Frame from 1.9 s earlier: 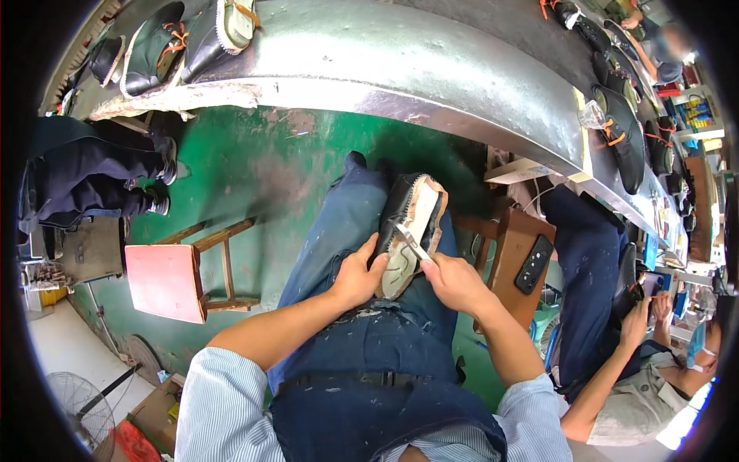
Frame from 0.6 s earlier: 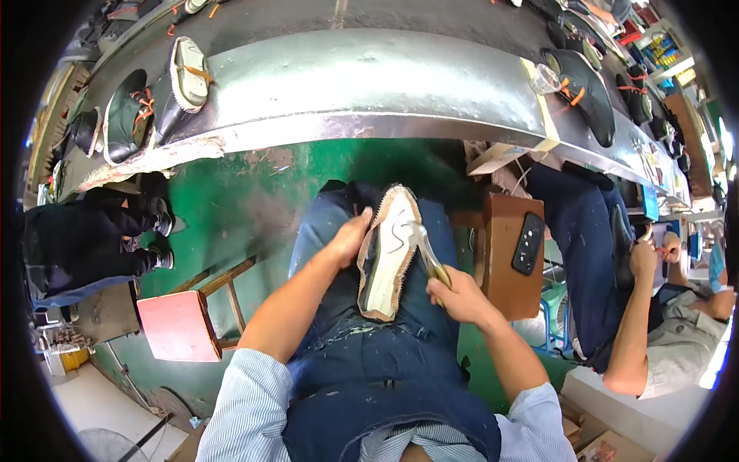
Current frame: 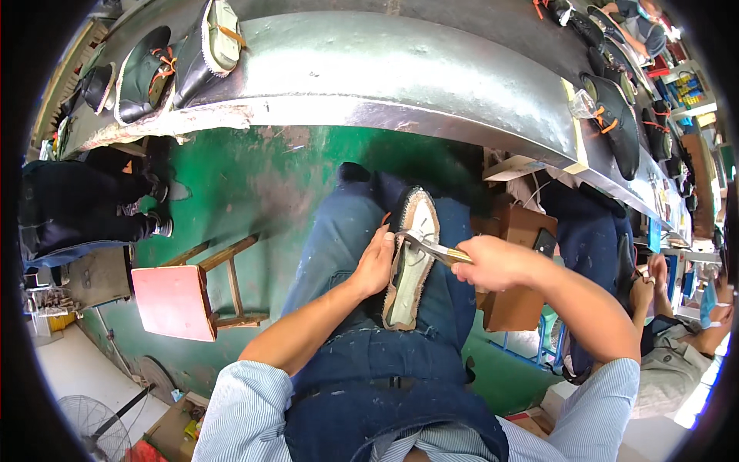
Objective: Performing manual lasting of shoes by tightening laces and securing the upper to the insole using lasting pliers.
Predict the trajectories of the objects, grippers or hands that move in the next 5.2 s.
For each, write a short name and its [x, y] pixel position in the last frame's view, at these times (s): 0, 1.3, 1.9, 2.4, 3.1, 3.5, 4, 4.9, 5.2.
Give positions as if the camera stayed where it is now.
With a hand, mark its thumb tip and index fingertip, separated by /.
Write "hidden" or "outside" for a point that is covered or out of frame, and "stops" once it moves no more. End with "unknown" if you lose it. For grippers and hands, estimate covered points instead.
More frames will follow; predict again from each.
black shoe with orange laces: [410, 259] [410, 256] [415, 255] [416, 246] [416, 250] [415, 250] [412, 251] [399, 244] [393, 92]
metal lasting pliers: [435, 249] [437, 230] [426, 286] [433, 281] [455, 273] [423, 313] [449, 291] stops
left hand: [385, 234]/[389, 225] [426, 233]/[410, 225] [429, 238]/[404, 226] [416, 266]/[405, 217] [417, 261]/[393, 217] [420, 261]/[395, 217] [401, 288]/[376, 235] [406, 212]/[402, 208] [397, 64]/[388, 41]
right hand: [455, 270]/[465, 275] [451, 251]/[457, 254] [463, 305]/[460, 280] [456, 279]/[448, 265] [458, 300]/[459, 293] [447, 325]/[450, 311] [461, 317]/[454, 316] [457, 304]/[439, 312] [456, 306]/[439, 313]

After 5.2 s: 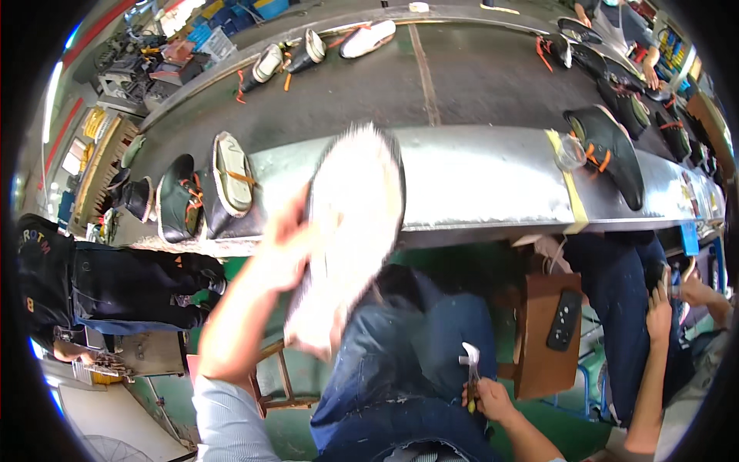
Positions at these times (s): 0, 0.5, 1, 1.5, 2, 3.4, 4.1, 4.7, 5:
black shoe with orange laces: [349, 237] [324, 88] [332, 92] stops
black shoe with yellow-orange laces: [229, 185] [229, 185] [224, 190] [360, 321] [414, 345] [402, 335] stops
metal lasting pliers: [471, 372] [474, 368] [467, 402] [468, 395] [468, 388] stops
left hand: [339, 219]/[343, 181] [363, 111]/[347, 93] [227, 153]/[217, 163] [298, 294]/[328, 265] [409, 303]/[415, 300] [377, 352]/[379, 359] [388, 347]/[401, 331] [383, 351]/[387, 340] [381, 343]/[386, 330]
right hand: [480, 381]/[465, 389] [482, 373]/[468, 391] [463, 396]/[469, 381] [424, 344]/[389, 327] [422, 380]/[425, 361] [455, 306]/[444, 332] [416, 344]/[401, 343] [401, 336]/[390, 335] [415, 336]/[416, 338]

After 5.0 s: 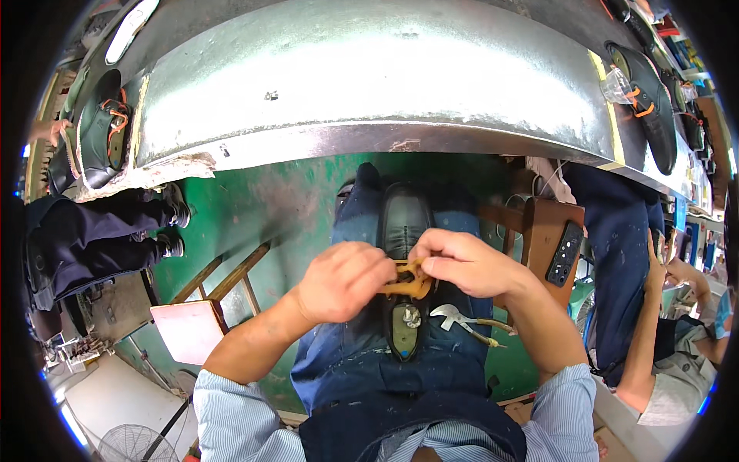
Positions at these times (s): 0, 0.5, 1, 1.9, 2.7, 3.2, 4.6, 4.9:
black shoe with yellow-orange laces: [405, 266] [405, 266] [405, 266] [405, 266] [400, 281] [398, 282] [416, 260] [422, 260]
metal lasting pliers: [466, 322] [466, 322] [466, 322] [466, 322] [466, 322] [466, 322] [500, 308] [496, 313]
left hand: [382, 280]/[391, 266] [379, 293]/[390, 278] [369, 313]/[366, 317] [374, 283]/[380, 264] [402, 203]/[375, 189] [396, 202]/[371, 189] [434, 212]/[395, 191] [448, 208]/[429, 184]
right hand: [423, 269]/[422, 271] [456, 268]/[450, 261] [460, 256]/[455, 255] [446, 286]/[452, 276] [414, 338]/[418, 332] [405, 340]/[416, 331] [495, 326]/[496, 304] [493, 324]/[491, 312]

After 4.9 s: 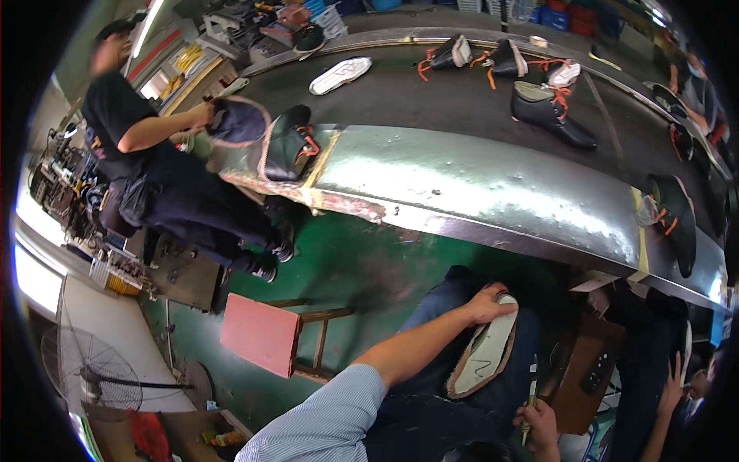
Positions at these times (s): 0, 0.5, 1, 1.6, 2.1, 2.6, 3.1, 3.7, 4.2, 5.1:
black shoe with yellow-orange laces: [484, 348] [474, 347] [462, 361] [463, 358] [459, 350] [461, 352] [457, 347] [465, 342] [477, 348] [491, 349]
metal lasting pliers: [531, 398] [536, 375] [494, 373] [493, 365] [488, 347] [480, 353] [483, 350] [506, 331] [512, 348] [481, 387]
left hand: [515, 308]/[506, 291] [482, 337]/[488, 286] [458, 356]/[467, 308] [459, 347]/[468, 306] [460, 323]/[465, 298] [458, 325]/[464, 298] [457, 313]/[460, 290] [451, 328]/[444, 295] [452, 363]/[469, 328] [467, 388]/[467, 340]
right hand: [526, 409]/[526, 403] [513, 412]/[513, 403] [501, 407]/[477, 405] [502, 391]/[482, 392] [486, 364]/[492, 351] [484, 383]/[492, 367] [493, 375]/[489, 368] [483, 358]/[497, 346] [489, 375]/[497, 369] [496, 407]/[496, 394]

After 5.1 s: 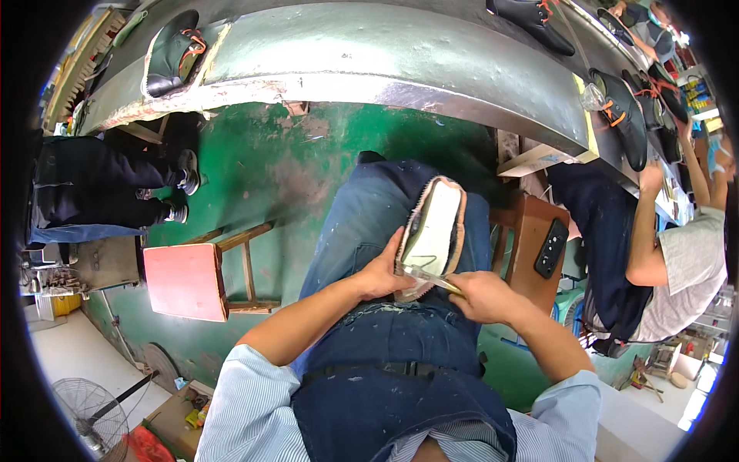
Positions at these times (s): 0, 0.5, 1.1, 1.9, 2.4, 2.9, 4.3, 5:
metal lasting pliers: [434, 280] [446, 261] [451, 258] [468, 232] [447, 217] [442, 255] [453, 239] [452, 253]
left hand: [416, 284]/[402, 230] [421, 282]/[404, 231] [404, 228]/[404, 219] [418, 245]/[423, 212] [427, 252]/[433, 216] [412, 277]/[395, 227] [415, 214]/[423, 210] [440, 207]/[434, 198]
right hand: [455, 301]/[451, 287] [476, 283]/[474, 268] [465, 285]/[463, 254] [484, 256]/[483, 245] [454, 230]/[464, 233] [454, 272]/[458, 280] [466, 265]/[473, 262] [451, 267]/[438, 266]

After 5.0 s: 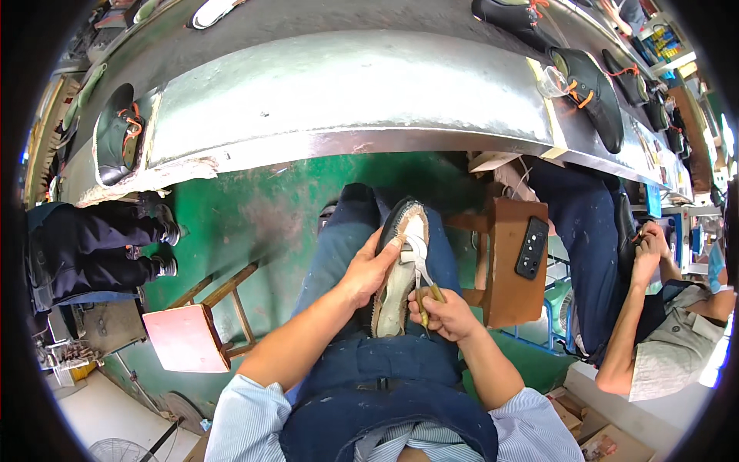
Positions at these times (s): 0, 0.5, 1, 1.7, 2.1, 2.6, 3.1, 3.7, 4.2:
black shoe with yellow-orange laces: [400, 268] [400, 269] [401, 271] [396, 262] [407, 259] [397, 259] [406, 261] [397, 262] [389, 254]
metal lasting pliers: [421, 281] [424, 235] [414, 305] [411, 295] [444, 308] [436, 303] [431, 314] [418, 298] [418, 277]
left hand: [399, 241]/[396, 227] [408, 244]/[402, 235] [418, 247]/[413, 242] [387, 267]/[387, 234] [409, 271]/[386, 236] [400, 264]/[378, 233] [397, 301]/[374, 255] [395, 311]/[367, 256] [391, 305]/[363, 252]
right hand: [421, 296]/[410, 295] [438, 260]/[445, 268] [452, 321]/[440, 292] [427, 301]/[426, 290] [457, 319]/[454, 301] [447, 325]/[446, 309] [440, 333]/[448, 337] [430, 316]/[432, 308] [425, 299]/[425, 306]

